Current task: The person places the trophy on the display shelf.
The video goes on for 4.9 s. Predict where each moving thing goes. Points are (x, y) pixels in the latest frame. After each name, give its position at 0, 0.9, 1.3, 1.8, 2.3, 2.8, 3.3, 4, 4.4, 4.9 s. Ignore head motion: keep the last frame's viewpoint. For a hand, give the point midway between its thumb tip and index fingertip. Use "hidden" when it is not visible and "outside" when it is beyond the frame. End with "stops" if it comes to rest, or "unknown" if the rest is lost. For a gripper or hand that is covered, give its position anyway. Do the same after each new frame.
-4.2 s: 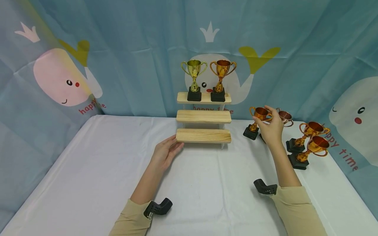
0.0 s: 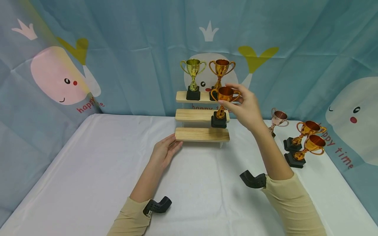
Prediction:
orange-gold trophy with black base: (222, 107) (206, 102) (200, 102) (196, 101) stops
right hand: (219, 92) (201, 87) (195, 88) (190, 86) (187, 85) (187, 86) (193, 87) (210, 100) (222, 105) (232, 108)

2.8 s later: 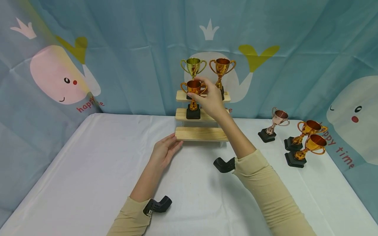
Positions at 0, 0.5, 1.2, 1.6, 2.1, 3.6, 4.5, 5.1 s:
right hand: (187, 85) (194, 87) (210, 100) (223, 105) (232, 108) (261, 105) (279, 107) (286, 108)

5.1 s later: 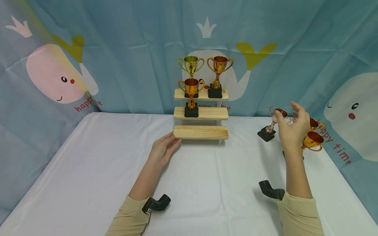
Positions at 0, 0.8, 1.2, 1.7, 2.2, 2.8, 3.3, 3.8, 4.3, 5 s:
rose-pink trophy with black base: (273, 125) (272, 124) (269, 124) (261, 124) (255, 123) (250, 123) (249, 121) (247, 120) (243, 114) (235, 105)
right hand: (283, 106) (278, 111) (274, 112) (266, 111) (259, 110) (254, 109) (253, 108) (251, 105) (245, 99) (235, 90)

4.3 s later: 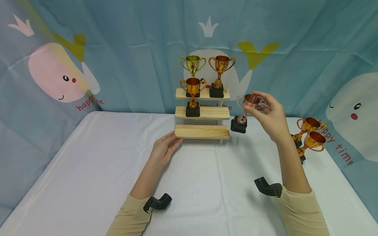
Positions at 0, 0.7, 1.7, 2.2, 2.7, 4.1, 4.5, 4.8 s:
rose-pink trophy with black base: (245, 114) (237, 105) (222, 98) stops
right hand: (247, 99) (237, 90) (220, 83) (218, 82) (218, 82) (238, 96) (248, 103) (259, 108)

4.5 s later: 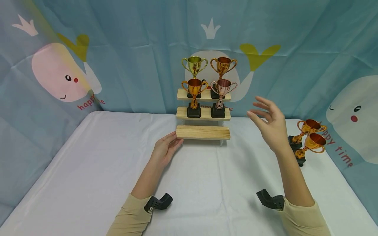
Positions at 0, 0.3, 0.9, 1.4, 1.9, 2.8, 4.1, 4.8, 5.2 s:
orange-gold trophy with black base: (306, 149) (306, 149) (306, 149) (306, 149) (306, 149) (306, 150) (297, 149) (281, 144) (273, 141)
right hand: (250, 104) (260, 109) (287, 118) (312, 123) (319, 130) (317, 138) (303, 136) (286, 131) (277, 128)

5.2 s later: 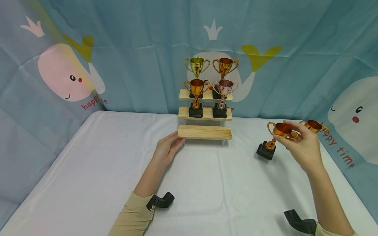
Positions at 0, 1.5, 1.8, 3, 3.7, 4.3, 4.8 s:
orange-gold trophy with black base: (274, 141) (244, 126) (238, 124) (213, 124) (204, 121) (198, 119) (196, 119)
right hand: (278, 129) (245, 112) (238, 110) (210, 111) (199, 109) (192, 107) (190, 107)

